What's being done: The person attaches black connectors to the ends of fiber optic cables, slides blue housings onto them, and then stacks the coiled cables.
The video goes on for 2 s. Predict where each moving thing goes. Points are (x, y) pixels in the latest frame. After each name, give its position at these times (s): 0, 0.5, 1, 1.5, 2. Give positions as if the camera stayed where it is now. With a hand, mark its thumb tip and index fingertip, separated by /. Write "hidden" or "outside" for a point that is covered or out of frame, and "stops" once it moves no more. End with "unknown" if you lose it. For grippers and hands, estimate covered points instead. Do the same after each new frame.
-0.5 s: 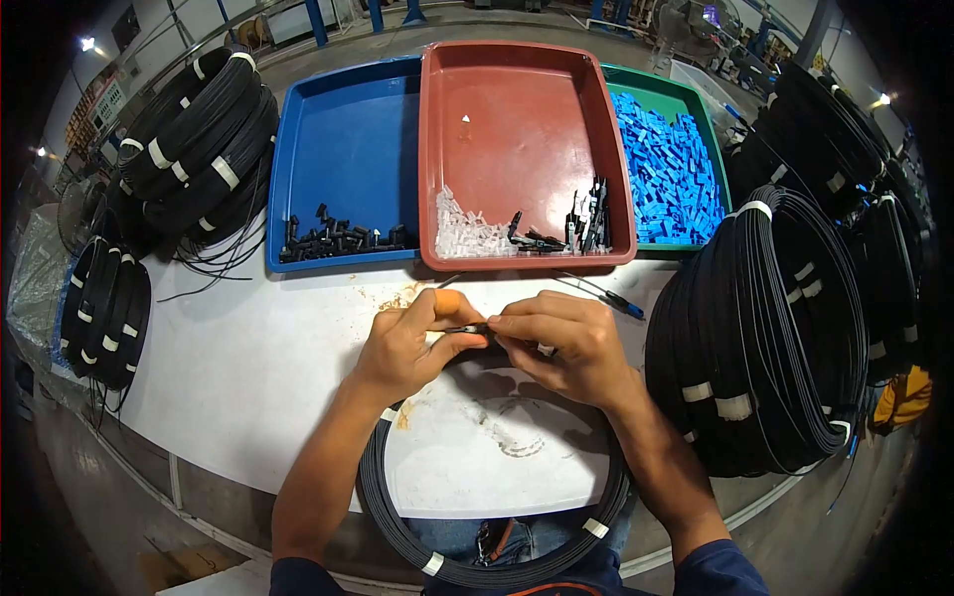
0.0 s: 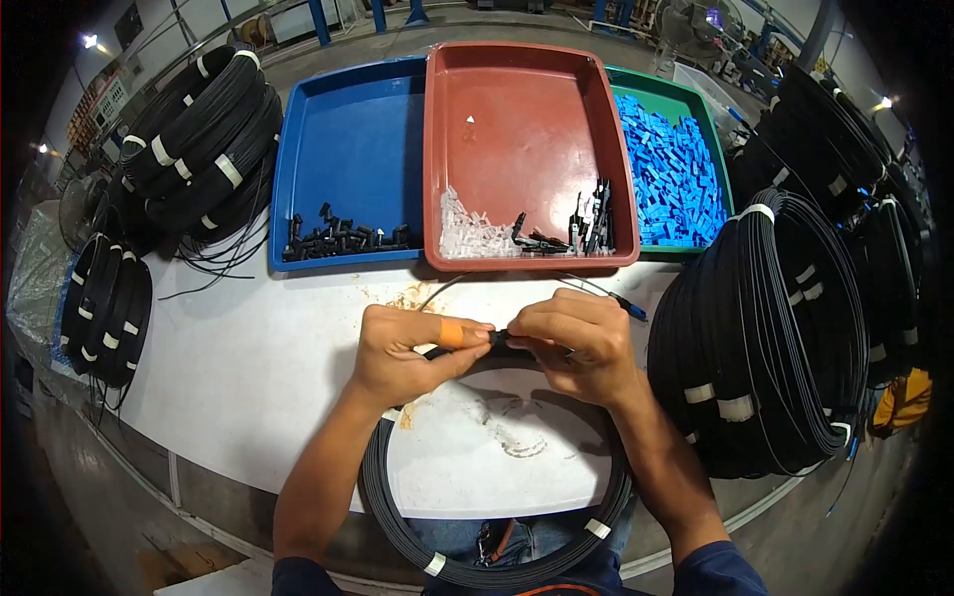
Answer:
left hand: (483, 347)/(481, 333) (487, 351)/(488, 338) (484, 348)/(483, 341) (486, 351)/(488, 342) (465, 327)/(457, 295)

